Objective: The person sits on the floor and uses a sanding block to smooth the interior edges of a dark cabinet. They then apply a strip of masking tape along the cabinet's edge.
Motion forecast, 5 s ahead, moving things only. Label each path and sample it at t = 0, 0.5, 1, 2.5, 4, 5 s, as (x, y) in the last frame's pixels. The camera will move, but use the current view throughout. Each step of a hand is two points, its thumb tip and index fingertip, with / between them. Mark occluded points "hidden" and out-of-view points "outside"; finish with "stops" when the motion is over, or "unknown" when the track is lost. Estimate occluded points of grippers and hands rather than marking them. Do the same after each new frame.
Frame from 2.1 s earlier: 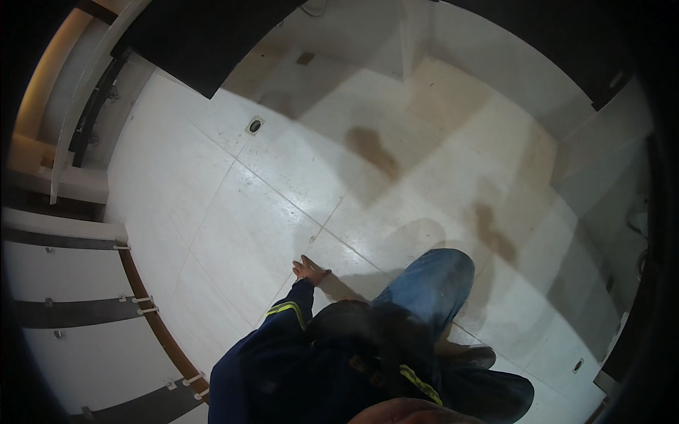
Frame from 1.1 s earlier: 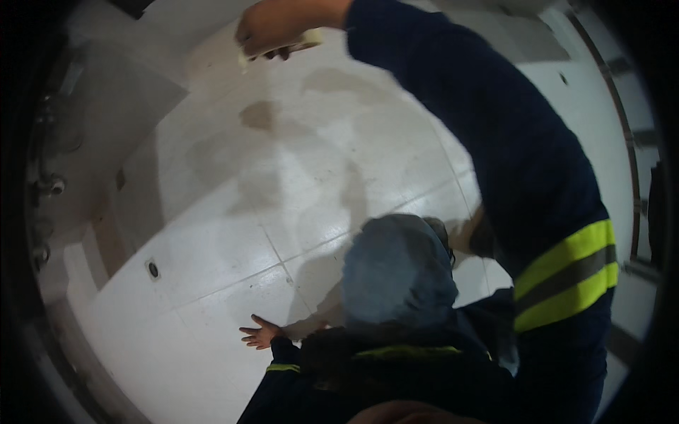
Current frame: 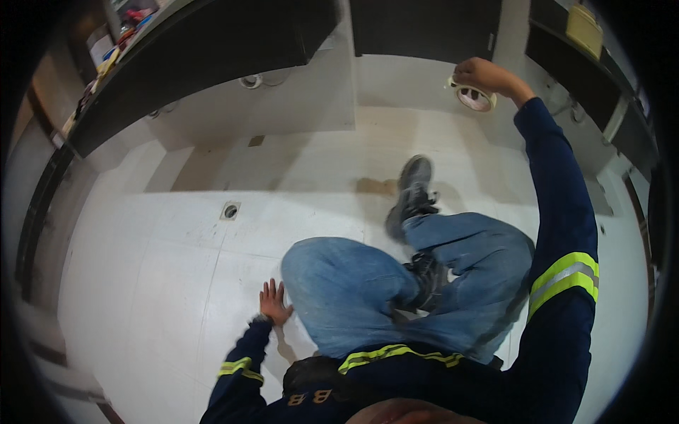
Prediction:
roll of masking tape: (473, 96) (374, 172) (380, 184) (284, 208) (250, 224) (250, 226)
metal scraper with pale handle: hidden hidden hidden hidden (284, 31) (288, 55)
left hand: (290, 306)/(284, 285) (295, 17)/outside (291, 52)/(291, 4) (283, 201)/(281, 202) (243, 220)/(243, 215) (241, 220)/(242, 216)
right hand: (456, 80)/(455, 83) (372, 166)/(372, 167) (383, 181)/(384, 185) (554, 63)/(555, 54) (290, 44)/(283, 25) (290, 62)/(280, 44)

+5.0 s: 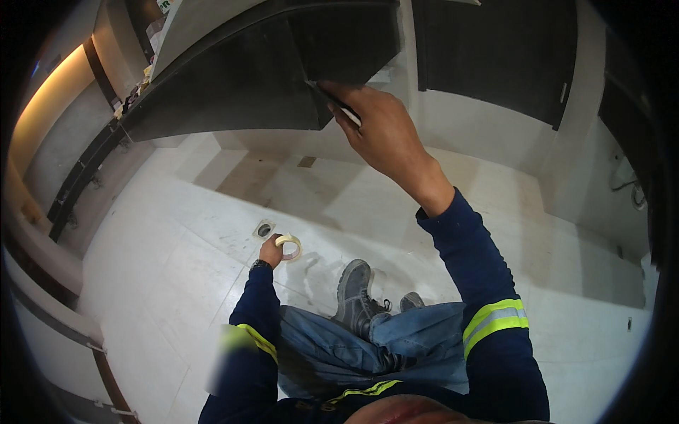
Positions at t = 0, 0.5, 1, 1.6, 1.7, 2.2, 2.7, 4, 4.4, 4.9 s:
metal scraper with pale handle: (334, 102) (344, 86) (340, 43) (331, 79) (330, 76) (349, 138) (353, 78) (304, 146) (295, 138) (304, 129)
right hand: (336, 110)/(326, 87) (334, 76)/(329, 63) (332, 54)/(323, 36) (332, 83)/(334, 85) (331, 84)/(335, 87) (349, 135)/(353, 128) (349, 82)/(357, 67) (296, 148)/(294, 144) (296, 131)/(271, 135) (303, 130)/(280, 134)

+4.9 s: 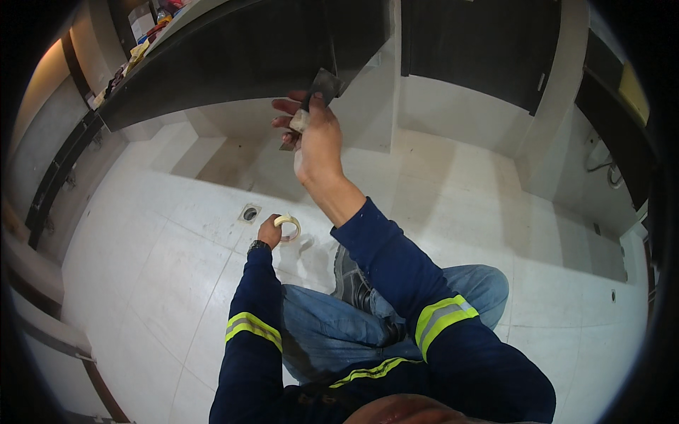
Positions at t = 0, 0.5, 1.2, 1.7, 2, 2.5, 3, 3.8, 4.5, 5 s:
metal scraper with pale handle: (315, 99) (307, 108) (309, 114) (312, 86) (311, 88) (307, 106) (333, 163) (301, 101) (305, 80) (308, 87)
left hand: (278, 223)/(280, 218) (278, 222)/(280, 219) (278, 223)/(280, 219) (279, 221)/(281, 218) (279, 223)/(281, 218) (269, 291)/(267, 284) (253, 284)/(246, 280) (301, 116)/(305, 86) (307, 96)/(319, 70) (315, 96)/(321, 72)
right hand: (315, 99)/(290, 103) (312, 99)/(287, 100) (313, 102)/(288, 103) (314, 84)/(287, 81) (313, 86)/(286, 82) (301, 102)/(274, 104) (329, 169)/(325, 179) (358, 224)/(354, 218) (382, 235)/(382, 231) (386, 234)/(385, 230)

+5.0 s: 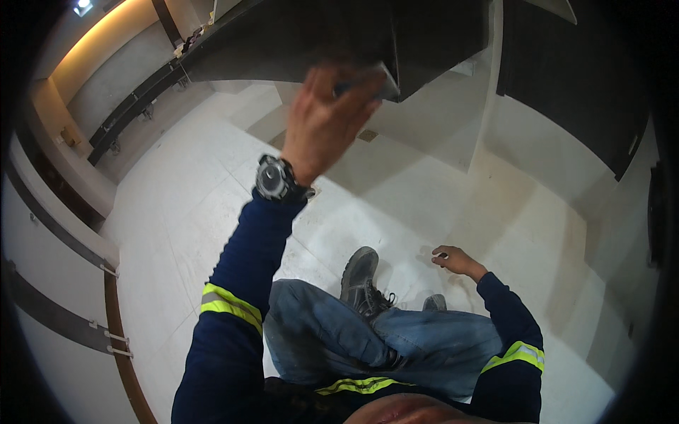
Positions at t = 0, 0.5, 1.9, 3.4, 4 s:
metal scraper with pale handle: (368, 84) (367, 78) hidden (360, 41) hidden
left hand: (375, 95)/(385, 68) (376, 87)/(380, 60) (346, 12)/(338, 2) (369, 50)/(364, 22) (374, 7)/outside

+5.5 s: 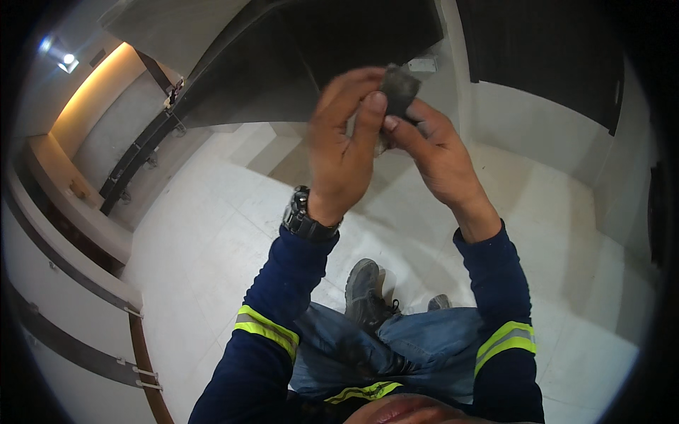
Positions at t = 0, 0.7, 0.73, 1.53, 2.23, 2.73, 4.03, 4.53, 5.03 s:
metal scraper with pale handle: (395, 101) (472, 85) (472, 86) (461, 89) (361, 97) (351, 68) (339, 44) (337, 38) (380, 76)
left hand: (374, 100)/(384, 91) (378, 173)/(349, 115) (373, 151)/(334, 96) (349, 179)/(353, 120) (322, 233)/(322, 215) (320, 252)/(322, 251) (319, 253)/(319, 253) stops
right hand: (388, 119)/(373, 107) (470, 88)/(454, 81) (471, 88)/(455, 81) (455, 93)/(450, 78) (349, 105)/(344, 84) (339, 78)/(335, 65) (318, 44)/(314, 30) (318, 40)/(317, 29) (327, 33)/(323, 26)

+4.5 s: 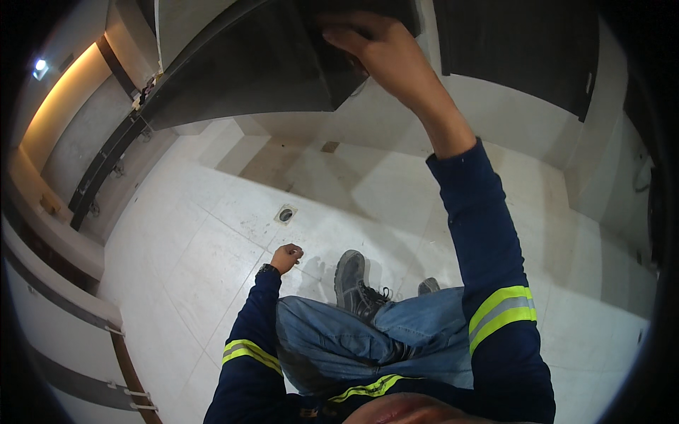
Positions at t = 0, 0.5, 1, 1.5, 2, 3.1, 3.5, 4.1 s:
metal scraper with pale handle: (342, 28) (379, 66) (409, 102) (430, 134) (420, 136) (321, 121) (319, 111) (313, 103)
left hand: (301, 252)/(301, 252) (301, 251)/(300, 252) (342, 99)/(281, 62) (390, 148)/(360, 70) (346, 119)/(321, 92) (317, 163)/(320, 125) (321, 157)/(321, 113) (315, 133)/(327, 93)
right hand: (325, 27)/(320, 18) (334, 22)/(326, 15) (418, 136)/(410, 119) (423, 139)/(418, 122) (422, 144)/(426, 116) (359, 191)/(350, 182) (444, 249)/(447, 245) (459, 242)/(460, 239)

